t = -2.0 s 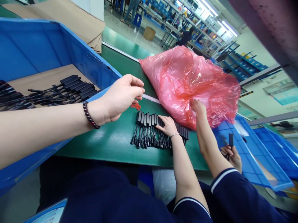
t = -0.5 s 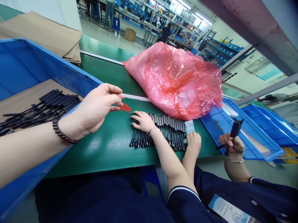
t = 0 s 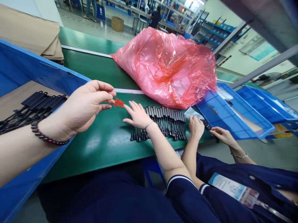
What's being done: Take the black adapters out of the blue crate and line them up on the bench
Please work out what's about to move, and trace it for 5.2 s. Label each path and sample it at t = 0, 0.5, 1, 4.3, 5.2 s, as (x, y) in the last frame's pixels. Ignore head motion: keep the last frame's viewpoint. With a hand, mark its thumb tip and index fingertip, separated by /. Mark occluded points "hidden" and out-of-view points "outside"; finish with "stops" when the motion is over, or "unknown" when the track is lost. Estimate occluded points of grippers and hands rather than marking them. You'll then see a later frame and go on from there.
bunch of black adapters with cables: (29, 105) (29, 105) (29, 105) (29, 105) (43, 113)
right hand: (122, 123)/(122, 108) (73, 198)/(64, 200) (127, 151)/(124, 145) (115, 171)/(112, 174) unknown

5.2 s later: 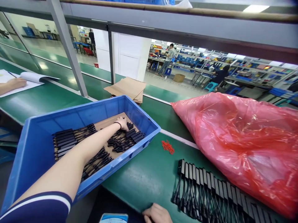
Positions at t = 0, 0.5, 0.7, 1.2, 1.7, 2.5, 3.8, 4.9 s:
bunch of black adapters with cables: (122, 132) (129, 100) (159, 105) (183, 164) (175, 157) (167, 151) (163, 149) (171, 160)
left hand: (129, 131)/(125, 121) (135, 110)/(130, 82) (163, 117)/(161, 79) (191, 168)/(203, 150) (181, 154)/(187, 131) (177, 151)/(190, 128) (175, 143)/(174, 126) (179, 159)/(185, 138)

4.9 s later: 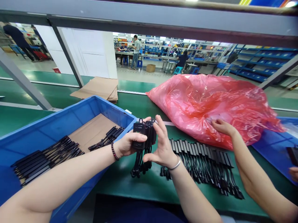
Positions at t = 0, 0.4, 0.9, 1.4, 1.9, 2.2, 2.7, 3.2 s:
bunch of black adapters with cables: (143, 142) (142, 144) (145, 139) (152, 152) (142, 155) (148, 163) (155, 160) (159, 162)
left hand: (146, 139)/(151, 120) (146, 136)/(153, 126) (152, 140)/(145, 116) (147, 125)/(135, 116) (149, 128)/(137, 115) (150, 130)/(141, 118) (151, 131)/(142, 119) (152, 134)/(144, 121)
right hand: (141, 164)/(153, 125) (137, 150)/(141, 125) (139, 145)/(152, 123) (144, 145)/(147, 130) (133, 160)/(136, 146) (138, 154)/(144, 141) (143, 148)/(151, 137) (147, 150)/(153, 138)

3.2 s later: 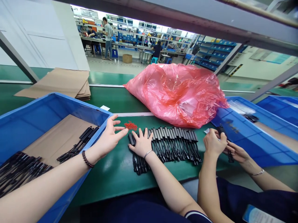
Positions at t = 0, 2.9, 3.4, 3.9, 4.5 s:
bunch of black adapters with cables: (80, 143) (73, 119) (119, 135) (121, 143) (116, 140)
left hand: (127, 129)/(119, 116) (64, 104)/(87, 99) (158, 132)/(154, 121) unknown
right hand: (129, 145)/(133, 131) (105, 161)/(106, 115) unknown

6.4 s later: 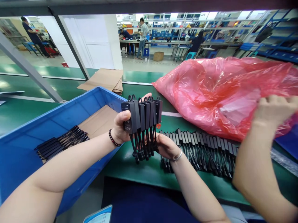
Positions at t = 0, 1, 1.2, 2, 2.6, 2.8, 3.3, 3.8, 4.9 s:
bunch of black adapters with cables: (142, 125) (145, 127) (144, 127) (147, 130) (147, 133) (146, 134) (147, 138) (146, 138) (157, 149)
left hand: (132, 110)/(151, 96) (137, 115)/(154, 100) (137, 114)/(153, 100) (143, 122)/(155, 104) (146, 124)/(154, 106) (149, 125)/(155, 109) (148, 121)/(153, 113) (147, 122)/(156, 120) (147, 110)/(140, 105)
right hand: (158, 136)/(144, 139) (151, 149)/(147, 142) (150, 150)/(147, 143) (146, 154)/(143, 148) (145, 164)/(140, 152) (152, 153)/(146, 131) (135, 144)/(149, 112) (136, 149)/(146, 114) (159, 138)/(153, 127)

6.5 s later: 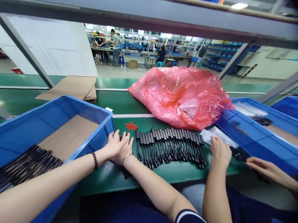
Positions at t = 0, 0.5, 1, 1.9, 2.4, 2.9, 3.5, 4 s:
bunch of black adapters with cables: (145, 147) (147, 148) (146, 154) stops
bunch of black adapters with cables: (122, 158) (125, 157) (127, 156) (124, 155) (126, 154) (124, 154) (123, 158) (107, 161)
right hand: (113, 149)/(116, 135) (135, 136)/(137, 131) (134, 146)/(130, 131) (137, 147)/(129, 131) (130, 152)/(127, 133) (124, 153)/(120, 134) (121, 150)/(116, 137) (99, 147)/(89, 135)

